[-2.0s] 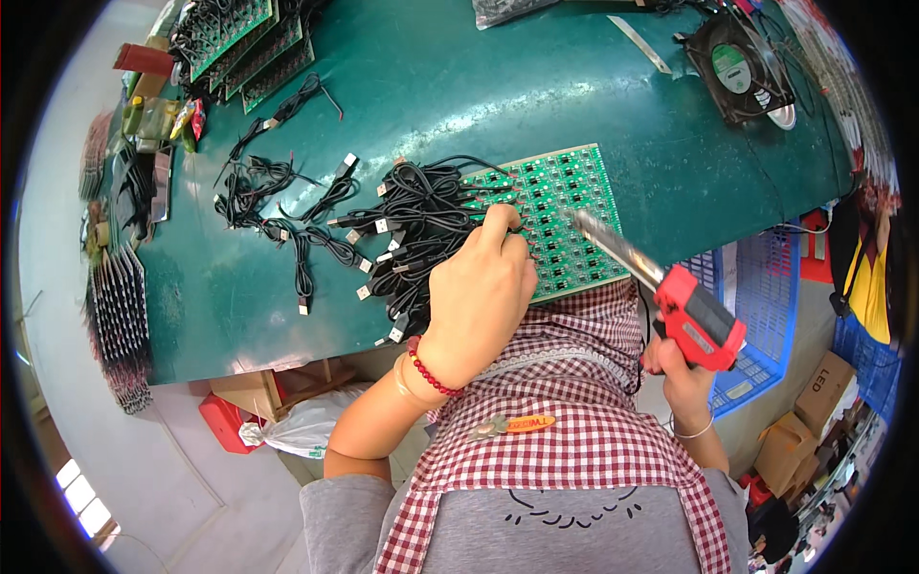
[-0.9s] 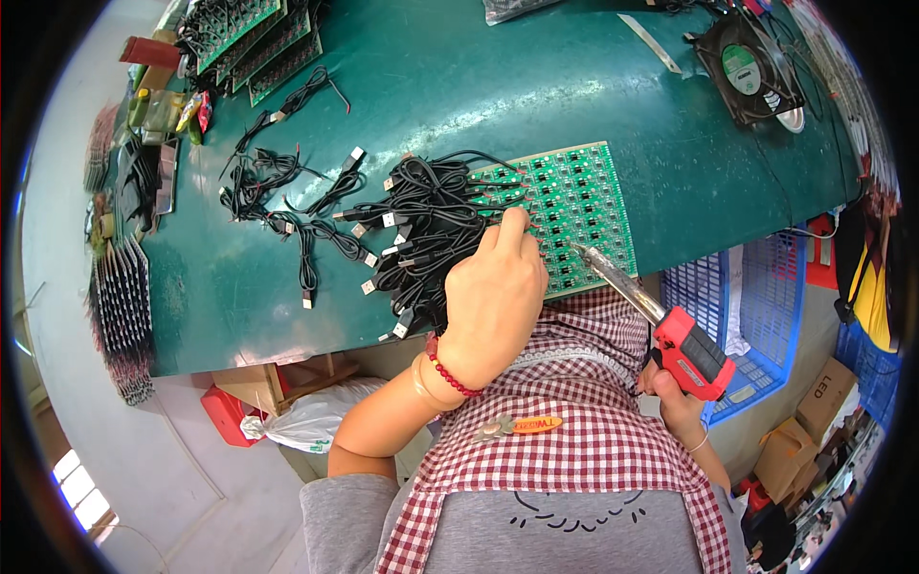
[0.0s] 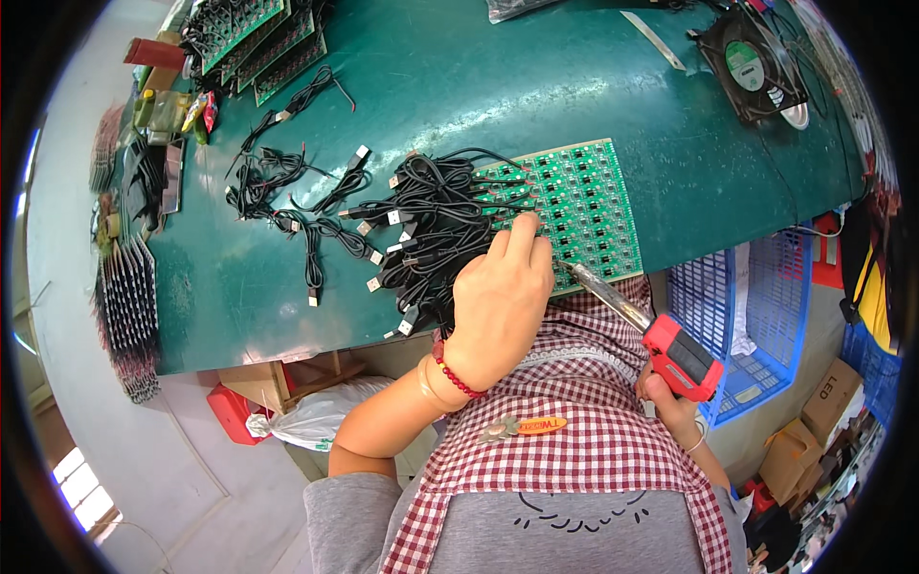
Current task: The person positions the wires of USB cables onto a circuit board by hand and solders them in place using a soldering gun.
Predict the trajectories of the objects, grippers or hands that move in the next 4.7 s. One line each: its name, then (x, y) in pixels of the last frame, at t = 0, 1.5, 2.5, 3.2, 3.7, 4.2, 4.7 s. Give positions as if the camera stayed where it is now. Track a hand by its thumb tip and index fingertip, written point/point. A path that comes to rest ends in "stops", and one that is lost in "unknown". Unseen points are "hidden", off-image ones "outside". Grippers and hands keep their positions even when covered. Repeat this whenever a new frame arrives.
red soldering gun: (673, 350) (737, 300) (679, 211) (644, 244) (674, 259) (761, 263) (760, 270)
coiled black USB cable: (346, 182) (346, 182) (478, 292) (545, 337) (545, 304) (632, 340) (623, 343)
coiled black USB cable: (438, 310) (472, 330) (472, 330) (472, 330) (495, 316) (459, 292) (472, 335)
left hand: (537, 263)/(532, 260) (439, 223)/(432, 160) (468, 330)/(471, 279) (517, 377)/(531, 369) (477, 305)/(464, 291) (506, 317)/(496, 318) (449, 301)/(443, 290)
right hand: (640, 384)/(642, 376) (713, 324)/(707, 298) (616, 280)/(627, 209) (583, 312)/(592, 259) (608, 310)/(631, 253) (698, 333)/(715, 253) (706, 336)/(721, 262)

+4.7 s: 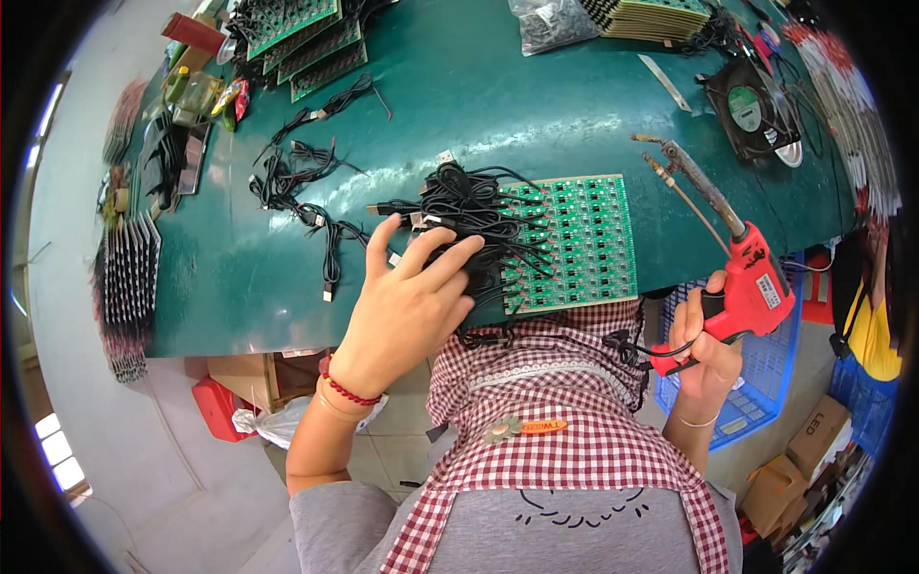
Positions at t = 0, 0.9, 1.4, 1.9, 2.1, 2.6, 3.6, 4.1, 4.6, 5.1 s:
red soldering gun: (748, 284) (655, 266) (656, 267) (645, 261) (636, 256) (667, 285) (672, 373) (667, 376) (669, 374) (677, 374)
coiled black USB cable: (625, 347) (548, 331) (546, 334) (538, 335) (537, 335) (530, 301) (527, 276) stops
left hand: (465, 302)/(460, 292) (579, 328)/(569, 329) (575, 329)/(566, 320) (567, 323)/(560, 318) (565, 324)/(559, 317) (547, 293)/(543, 293) stops
right hand: (700, 342)/(714, 279) (601, 323)/(617, 272) (596, 322)/(612, 275) (585, 322)/(607, 268) (589, 322)/(601, 267) (622, 321)/(634, 294) (638, 403)/(640, 397) (635, 404)/(636, 397) (638, 402)/(641, 394) (643, 405)/(645, 392)

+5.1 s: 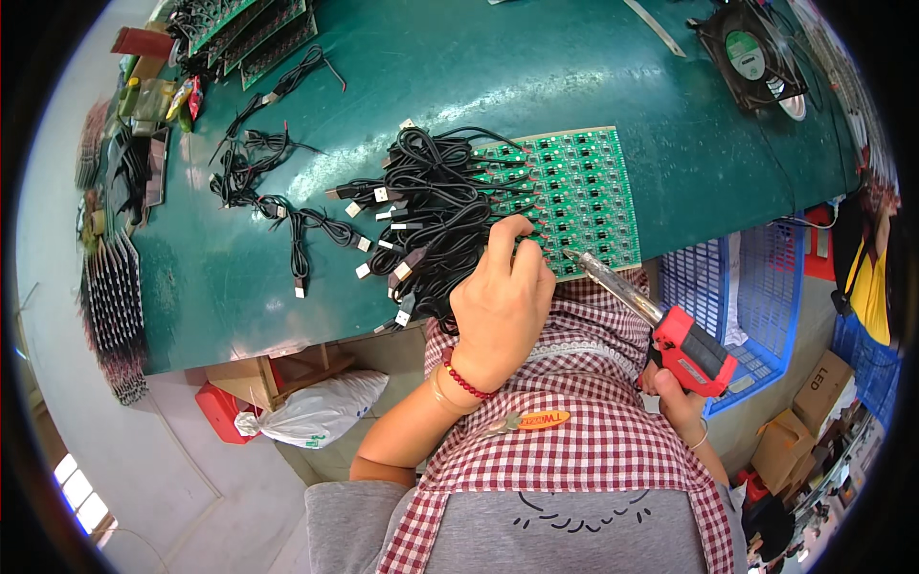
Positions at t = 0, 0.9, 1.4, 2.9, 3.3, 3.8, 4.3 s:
red soldering gun: (685, 344) (675, 350) (681, 352) hidden (722, 207) (748, 213) (642, 215)
coiled black USB cable: (293, 75) (293, 75) (293, 75) (293, 75) (293, 75) (308, 94) (529, 299)
left hand: (533, 263)/(528, 264) (535, 264)/(535, 264) (536, 263)/(537, 263) (477, 277)/(463, 239) (386, 191)/(380, 145) (315, 35)/(318, 41) (556, 288)/(544, 291)

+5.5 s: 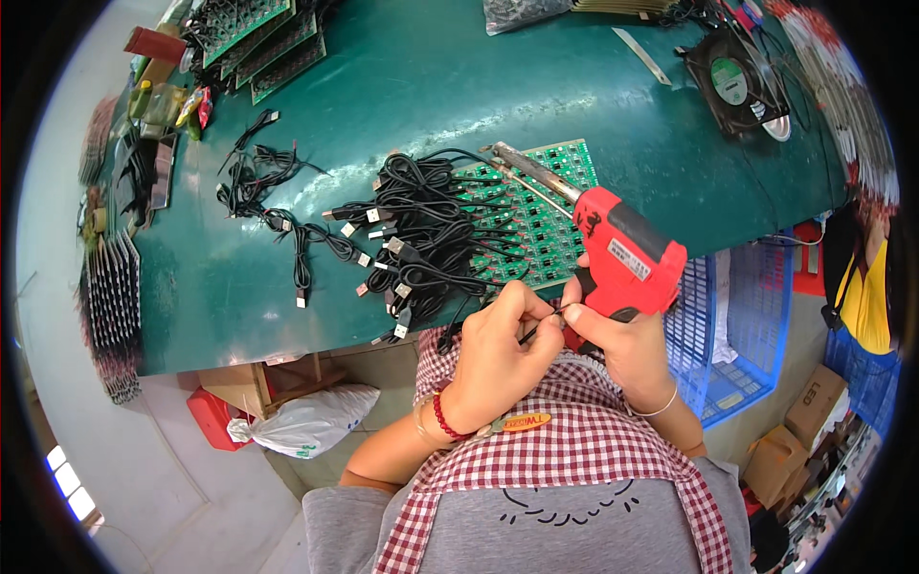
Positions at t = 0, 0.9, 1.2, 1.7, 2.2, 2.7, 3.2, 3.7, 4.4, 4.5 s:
red soldering gun: (623, 251) (676, 340) (658, 354) (674, 351) (672, 356) (664, 357) (666, 356) (665, 355) (734, 335) (755, 329)
coiled black USB cable: (531, 330) (502, 266) (501, 264) (502, 267) (504, 266) (504, 266) (501, 267) (497, 270) (499, 299) (495, 298)
left hand: (551, 317)/(538, 318) (515, 284)/(511, 288) (516, 284)/(512, 288) (518, 285)/(512, 288) (518, 285)/(512, 286) (517, 285)/(513, 286) (517, 285)/(513, 288) (516, 287)/(515, 289) (514, 283)/(512, 284) (511, 281)/(509, 281)
right hand: (571, 311)/(579, 265) (645, 370)/(650, 346) (626, 388)/(633, 375) (640, 384)/(643, 370) (635, 388)/(639, 375) (634, 389)/(636, 377) (639, 384)/(643, 364) (633, 388)/(637, 372) (705, 358)/(697, 326) (731, 344)/(722, 308)

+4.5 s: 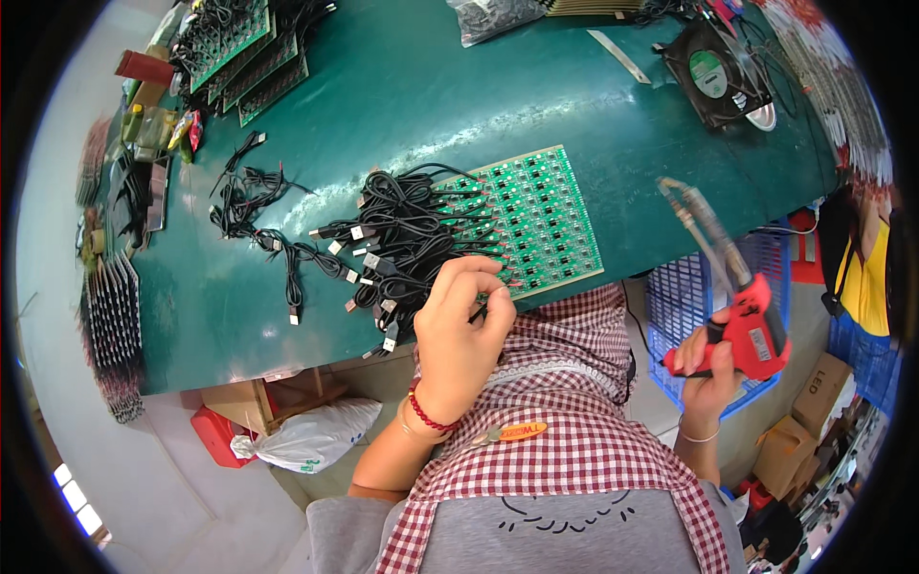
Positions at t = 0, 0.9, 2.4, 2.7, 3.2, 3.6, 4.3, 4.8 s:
red soldering gun: (748, 326) (772, 280) (676, 348) (666, 350) (665, 351) (669, 348) (777, 291) (648, 265)
coiled black USB cable: (480, 307) (535, 381) (519, 361) (518, 362) (520, 362) (520, 358) (518, 395) (524, 403)
left hand: (496, 289)/(494, 290) (547, 306)/(550, 307) (486, 254)/(483, 267) (483, 251)/(478, 266) (485, 251)/(481, 268) (481, 248)/(477, 266) (540, 283)/(539, 296) (567, 309)/(563, 321)
right hand: (724, 343)/(714, 307) (704, 278)/(734, 243) (629, 377)/(626, 333) (619, 388)/(618, 338) (619, 388)/(616, 339) (626, 383)/(622, 334) (713, 275)/(738, 247) (580, 319)/(595, 270)

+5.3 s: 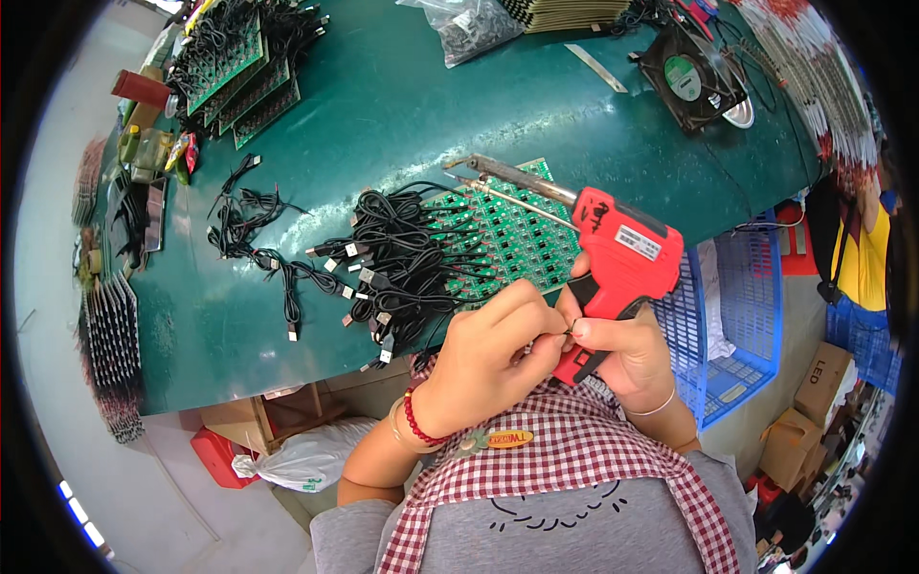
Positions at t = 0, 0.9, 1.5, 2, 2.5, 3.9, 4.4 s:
red soldering gun: (620, 248) (659, 353) (644, 358) (648, 361) (645, 363) (654, 359) (644, 366)
coiled black USB cable: (546, 342) (479, 284) (508, 292) stops
left hand: (550, 337)/(549, 332) (497, 301)/(491, 299) (495, 298)/(490, 289) (494, 299)/(490, 288) (490, 298)/(488, 291) (492, 297)/(483, 287) (496, 296)/(493, 292)
right hand: (579, 326)/(578, 267) (632, 389)/(630, 373) (617, 391)/(620, 384) (619, 394)/(623, 385) (616, 397)/(621, 377) (625, 390)/(627, 382) (616, 397)/(620, 387)

